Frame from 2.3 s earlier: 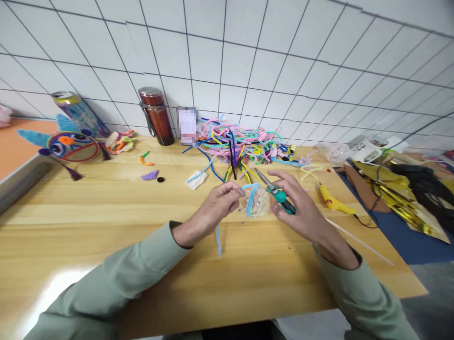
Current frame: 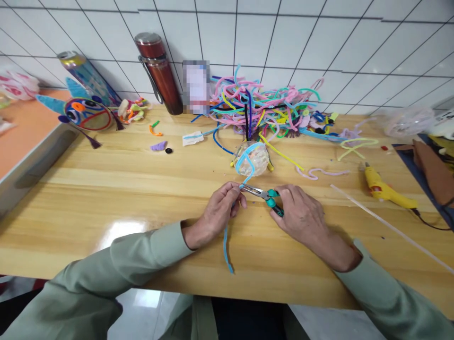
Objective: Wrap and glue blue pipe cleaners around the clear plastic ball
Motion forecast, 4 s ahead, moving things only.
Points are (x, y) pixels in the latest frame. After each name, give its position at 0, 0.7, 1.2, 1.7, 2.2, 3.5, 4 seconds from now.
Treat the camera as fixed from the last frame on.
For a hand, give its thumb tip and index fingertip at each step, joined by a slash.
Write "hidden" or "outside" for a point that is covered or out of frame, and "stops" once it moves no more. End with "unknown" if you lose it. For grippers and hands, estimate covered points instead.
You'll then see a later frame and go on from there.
teal-handled pliers: (267, 196) (268, 197) (275, 204) (298, 192) (274, 209) (267, 203) (270, 213)
light blue pipe cleaner: (227, 225) (225, 222) (228, 217) (229, 222) (220, 216) (218, 222) (219, 225)
left hand: (245, 188)/(242, 199) (244, 190)/(242, 199) (244, 194)/(251, 201) (238, 214)/(245, 219) (236, 193)/(233, 205) (236, 197)/(236, 205) (235, 206)/(236, 216)
right hand: (273, 202)/(275, 196) (275, 199)/(275, 197) (280, 211)/(272, 206) (286, 206)/(283, 211) (281, 215)/(271, 202) (272, 201)/(272, 199) (280, 211)/(276, 208)

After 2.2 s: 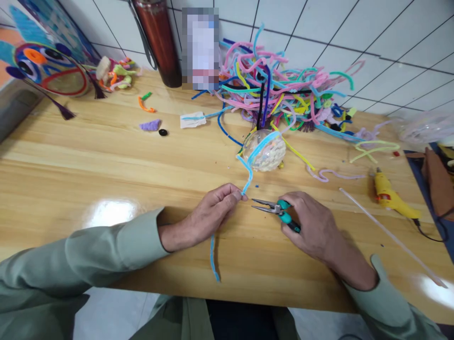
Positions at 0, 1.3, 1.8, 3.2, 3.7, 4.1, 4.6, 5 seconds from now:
teal-handled pliers: (279, 210) (274, 203) (275, 213) (281, 217) (294, 212) (307, 207) stops
light blue pipe cleaner: (223, 217) (221, 223) (221, 227) (224, 228) (223, 231) (239, 226) (264, 214) (273, 215)
left hand: (244, 192)/(238, 204) (244, 197)/(242, 205) (242, 207)/(241, 217) (249, 214)/(247, 222) (255, 216)/(251, 226) (265, 222)/(260, 228) (292, 212)/(276, 214) (292, 214)/(283, 221)
right hand: (287, 217)/(279, 202) (280, 202)/(280, 199) (287, 212)/(282, 208) (292, 221)/(284, 217) unknown

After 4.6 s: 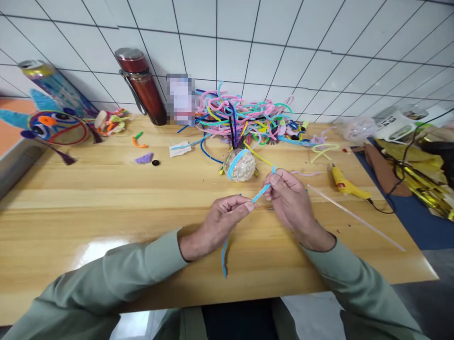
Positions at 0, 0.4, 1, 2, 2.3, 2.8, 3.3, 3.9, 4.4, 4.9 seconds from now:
light blue pipe cleaner: (241, 212) (248, 213) (262, 211) (267, 184) (274, 191) (232, 215) (233, 221) (234, 237) (234, 239) (249, 224)
left hand: (258, 206)/(253, 212) (259, 208)/(261, 218) (264, 217)/(268, 228) (256, 223)/(250, 225) (263, 231)/(265, 231) (257, 196)/(252, 213) (250, 195)/(257, 211) (263, 194)/(261, 207) (262, 200)/(267, 211) (262, 210)/(269, 221)
right hand: (266, 174)/(266, 186) (274, 163)/(276, 172) (281, 143)/(286, 152) (314, 111)/(303, 131) (296, 116)/(301, 132) (260, 157)/(266, 167) (264, 175)/(264, 173) (263, 176)/(265, 185) (263, 174)/(257, 186) (277, 167)/(273, 178)

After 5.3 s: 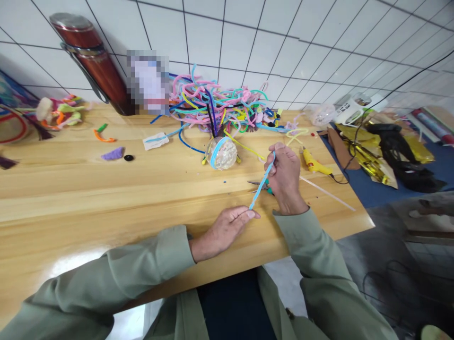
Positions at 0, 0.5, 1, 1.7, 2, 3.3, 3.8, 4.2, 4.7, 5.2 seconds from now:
light blue pipe cleaner: (260, 187) (267, 172) (272, 168) (270, 167) (277, 193) (274, 200) (273, 200) (271, 199) (278, 188) (282, 172)
left hand: (257, 210)/(260, 219) (252, 211)/(252, 222) (251, 210)/(252, 219) (245, 203)/(245, 211) (244, 208)/(243, 216) (246, 209)/(246, 216) unknown
right hand: (272, 140)/(268, 151) (291, 133)/(285, 139) (285, 134)/(282, 142) (280, 162)/(294, 148) unknown

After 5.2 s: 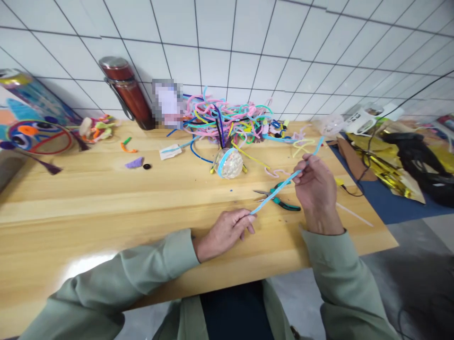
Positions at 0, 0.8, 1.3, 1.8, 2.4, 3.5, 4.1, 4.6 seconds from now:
teal-handled pliers: (272, 195) (272, 195) (272, 195) (272, 195) (272, 195) (291, 202) (285, 210) (282, 210)
light blue pipe cleaner: (286, 182) (278, 191) (285, 207) (306, 240) (334, 230) (350, 213) (332, 219) (329, 224)
left hand: (255, 217)/(252, 230) (250, 226)/(247, 241) (258, 245)/(251, 261) (261, 266)/(251, 272) (246, 240)/(245, 247) (249, 204)/(247, 211) (274, 206)/(270, 206) (267, 197)/(265, 205)
right hand: (309, 151)/(306, 157) (312, 139)/(313, 143) (328, 149)/(330, 154) (391, 169)/(397, 183) (323, 174)/(331, 168) (288, 207)/(283, 201) (280, 209)/(274, 206) (276, 205)/(274, 208)

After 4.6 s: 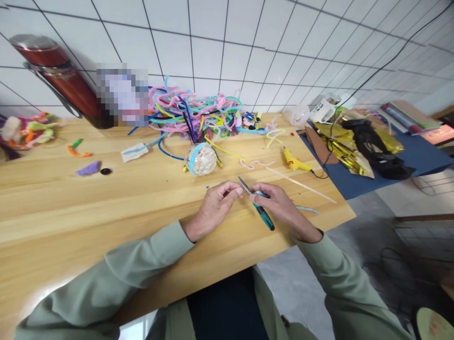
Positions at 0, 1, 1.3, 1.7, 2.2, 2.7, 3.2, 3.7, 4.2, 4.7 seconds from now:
teal-handled pliers: (256, 200) (249, 199) (262, 190) (286, 189) (285, 186) (284, 182) stops
light blue pipe cleaner: (298, 208) (287, 207) (272, 187) (290, 188) (289, 183) (229, 151) (224, 173) stops
clear plastic ball with blue band: (202, 160) (202, 160) (202, 160) (202, 160) (202, 160) (204, 160) (201, 170) (198, 171) (203, 171) (202, 170)
left hand: (241, 190)/(240, 197) (234, 192)/(232, 195) (226, 192)/(223, 198) (190, 191)/(189, 193) (173, 180)/(175, 179) (200, 175)/(192, 155) (199, 185)/(189, 155) (191, 180)/(191, 160) (204, 191)/(189, 156) (187, 181)/(187, 180)
right hand: (250, 196)/(250, 199) (245, 196)/(246, 198) (258, 187)/(259, 190) (282, 187)/(282, 186) (267, 176)/(269, 180) (212, 149)/(216, 155) (211, 160)/(226, 173) (210, 164)/(223, 177) (214, 158)/(224, 173) (215, 156)/(221, 170)

